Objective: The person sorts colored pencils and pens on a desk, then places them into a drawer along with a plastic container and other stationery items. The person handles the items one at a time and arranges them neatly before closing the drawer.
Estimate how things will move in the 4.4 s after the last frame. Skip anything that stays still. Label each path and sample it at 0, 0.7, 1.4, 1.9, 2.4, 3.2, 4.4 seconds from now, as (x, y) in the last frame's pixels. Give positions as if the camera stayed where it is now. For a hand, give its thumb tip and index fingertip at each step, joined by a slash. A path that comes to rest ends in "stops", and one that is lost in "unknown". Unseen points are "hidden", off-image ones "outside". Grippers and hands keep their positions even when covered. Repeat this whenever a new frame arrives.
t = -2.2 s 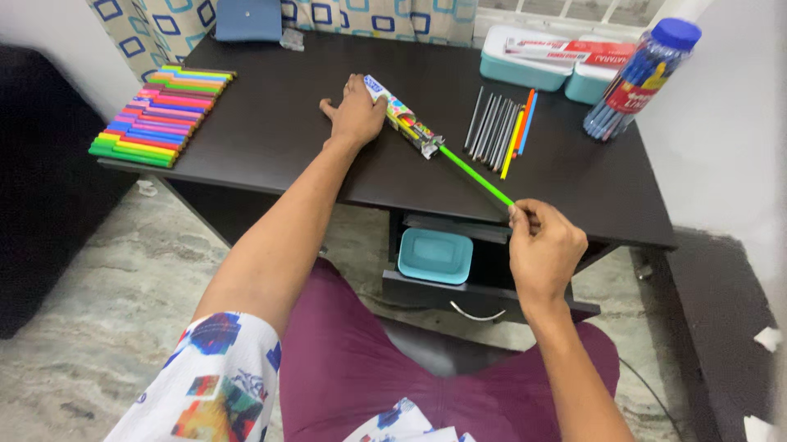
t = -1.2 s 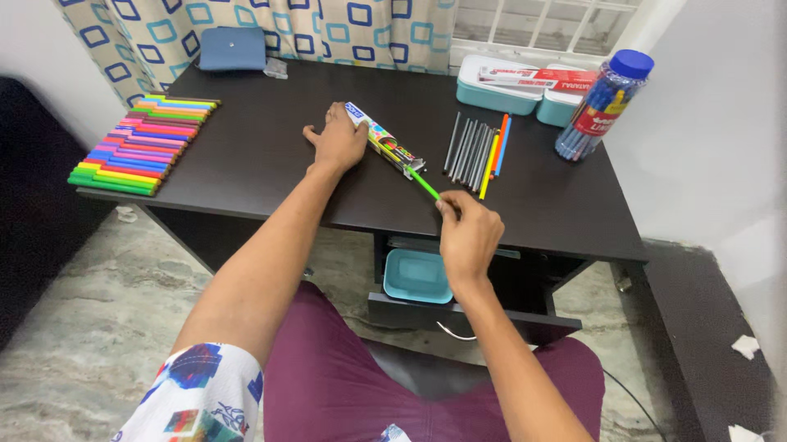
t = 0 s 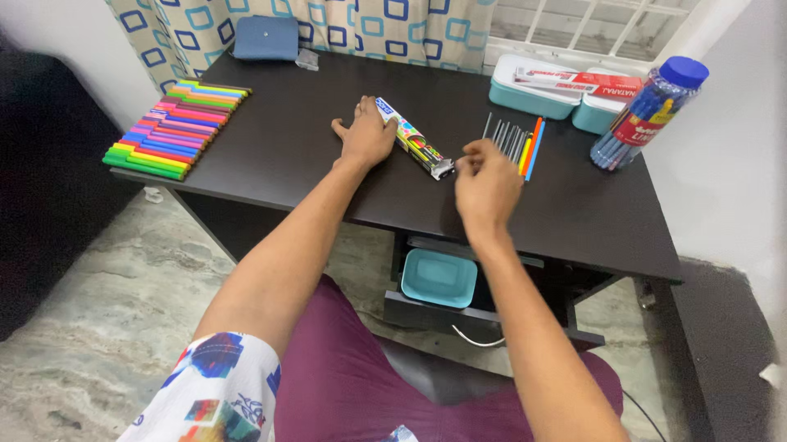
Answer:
blue pencil: (536, 151) (542, 148) (555, 149) (554, 143) (474, 201) (459, 197) hidden
right hand: (464, 162)/(469, 151) (539, 175)/(547, 174) (558, 183)/(569, 181) (580, 186)/(576, 185) (503, 235)/(505, 233) (484, 225)/(486, 222) (446, 162)/(448, 149)

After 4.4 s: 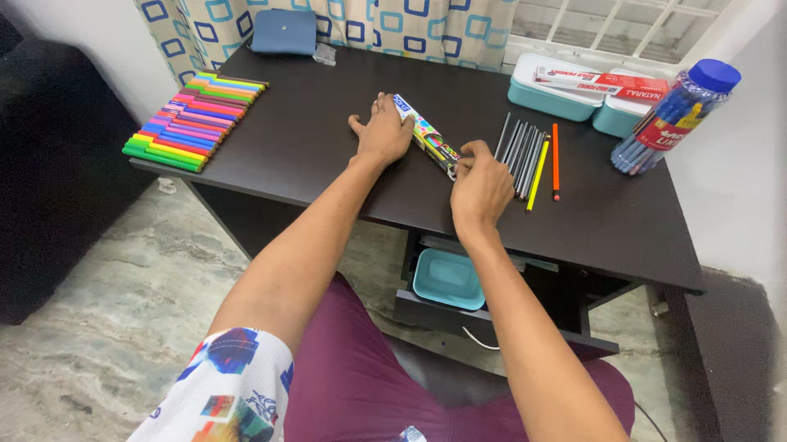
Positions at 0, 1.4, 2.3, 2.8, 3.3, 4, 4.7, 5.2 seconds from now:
orange pencil: (556, 161) (560, 161) (563, 166) (582, 165) (529, 176) (492, 202) (460, 172) hidden
right hand: (463, 163)/(466, 150) (554, 194)/(572, 199) (575, 188)/(584, 193) (610, 196)/(612, 201) (561, 219)/(560, 213) (517, 235)/(519, 229) (470, 181)/(468, 170) (458, 163)/(462, 141)

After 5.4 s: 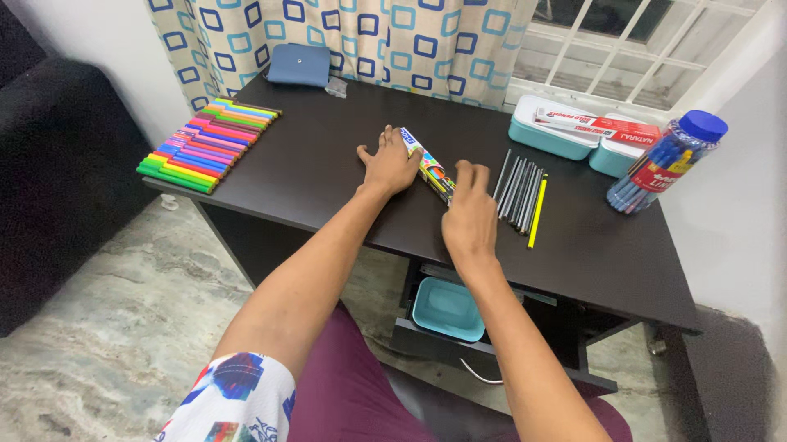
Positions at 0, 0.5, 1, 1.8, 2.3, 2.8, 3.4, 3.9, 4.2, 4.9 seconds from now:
yellow pencil: (537, 212) (537, 212) (537, 212) (577, 223) (524, 214) (483, 237) (482, 229) (474, 226) (467, 208) hidden
left hand: (417, 153)/(394, 130) (421, 150)/(395, 128) (448, 170)/(399, 132) (445, 168)/(396, 131) (446, 167)/(396, 130) (445, 169)/(396, 131) (440, 171)/(394, 129) (437, 173)/(395, 130) (432, 163)/(394, 130) (418, 155)/(396, 129)
right hand: (462, 198)/(460, 165) (530, 199)/(541, 193) (541, 231)/(562, 244) (581, 245)/(581, 257) (555, 253)/(555, 248) (511, 271)/(510, 264) (510, 261)/(510, 257) (500, 256)/(500, 252) (490, 228)/(492, 227) (472, 199)/(483, 179)

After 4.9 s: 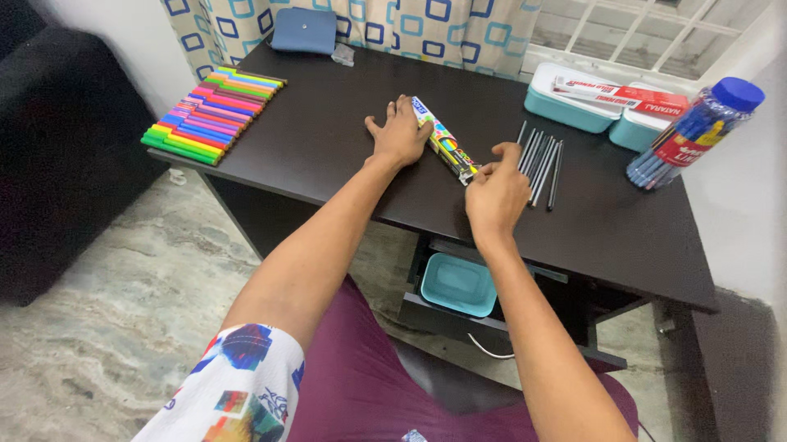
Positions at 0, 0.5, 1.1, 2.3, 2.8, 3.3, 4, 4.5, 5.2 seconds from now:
colorful pencil box: (444, 140) (444, 140) (440, 142) (575, 134) (594, 178) stops
set of colored markers: (215, 114) (215, 114) (215, 114) (215, 114) (215, 114) (215, 114) (215, 114) (215, 114) (240, 111)
left hand: (429, 125)/(406, 98) (430, 125)/(404, 93) (428, 128)/(397, 97) (556, 91)/(534, 78) (578, 143)/(575, 119) (578, 130)/(576, 110) (514, 155)/(511, 150) (400, 119)/(396, 112) (246, 110)/(198, 103)
right hand: (485, 171)/(498, 150) (474, 168)/(485, 152) (468, 182)/(484, 156) (639, 171)/(644, 159) (617, 220)/(641, 210) (600, 211)/(635, 198) (554, 172)/(548, 163) (466, 149)/(451, 138) (343, 136)/(337, 124)

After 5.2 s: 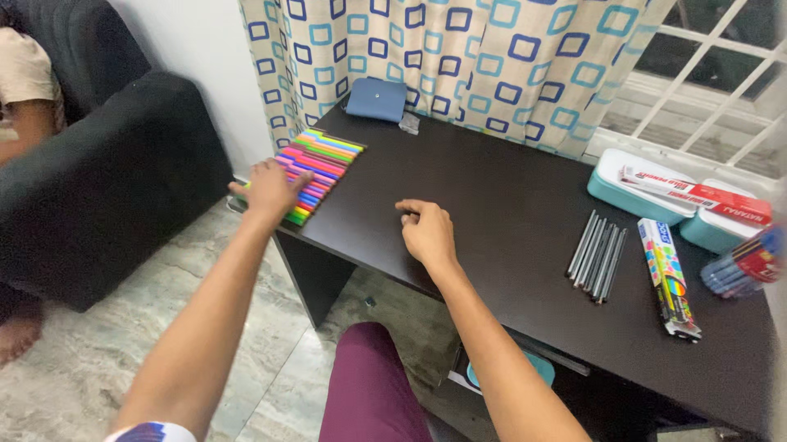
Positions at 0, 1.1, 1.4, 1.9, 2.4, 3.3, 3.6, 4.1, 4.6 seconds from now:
set of colored markers: (305, 174) (443, 220) (453, 221) (446, 213) stops
open teal plastic container: (531, 370) (531, 370) (531, 370) (531, 370) (537, 407) hidden hidden hidden hidden
left hand: (312, 175)/(269, 164) (431, 204)/(412, 197) (439, 205)/(423, 190) (563, 301)/(557, 292) (549, 401)/(536, 390) outside/(490, 431) (520, 429)/(499, 419) (518, 367)/(489, 319) (508, 356)/(494, 326)
right hand: (405, 218)/(399, 204) (498, 214)/(491, 206) (562, 259)/(562, 246) (615, 404)/(604, 402) (555, 407)/(570, 402) (647, 406)/(706, 403) (612, 404)/(616, 397) (559, 378)/(597, 364) (562, 388)/(593, 371)

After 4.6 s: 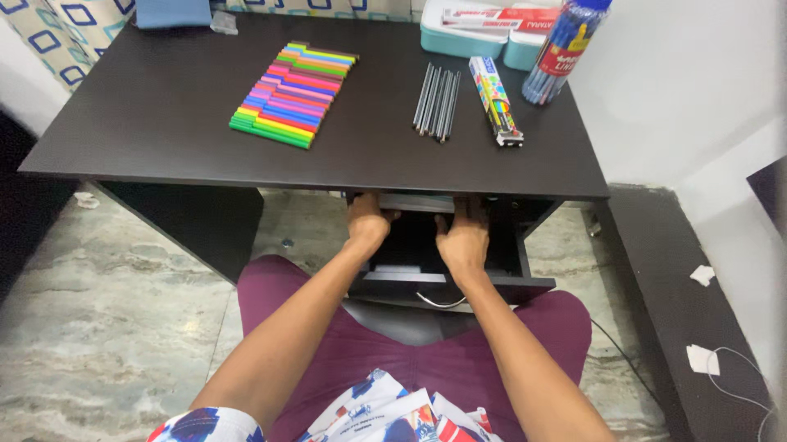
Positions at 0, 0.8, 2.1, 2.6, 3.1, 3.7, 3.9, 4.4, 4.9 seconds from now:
open teal plastic container: hidden hidden (344, 74) (184, 28) (191, 38) (200, 41) (199, 38) (204, 46) (175, 45)
blue wallet: (173, 11) (173, 11) (173, 11) (173, 11) (173, 11) (173, 11) (168, 7) (162, 6) outside
left hand: (396, 214)/(377, 193) (425, 208)/(407, 202) (339, 104)/(291, 43) (189, 26)/(126, 9) (185, 29)/(120, 10) (195, 36)/(124, 3) (191, 27)/outside (182, 54)/(131, 5) (158, 56)/(102, 8)
right hand: (438, 217)/(457, 192) (485, 193)/(492, 183) (367, 79)/(357, 61) (248, 7)/outside (224, 19)/(213, 10) outside outside outside outside

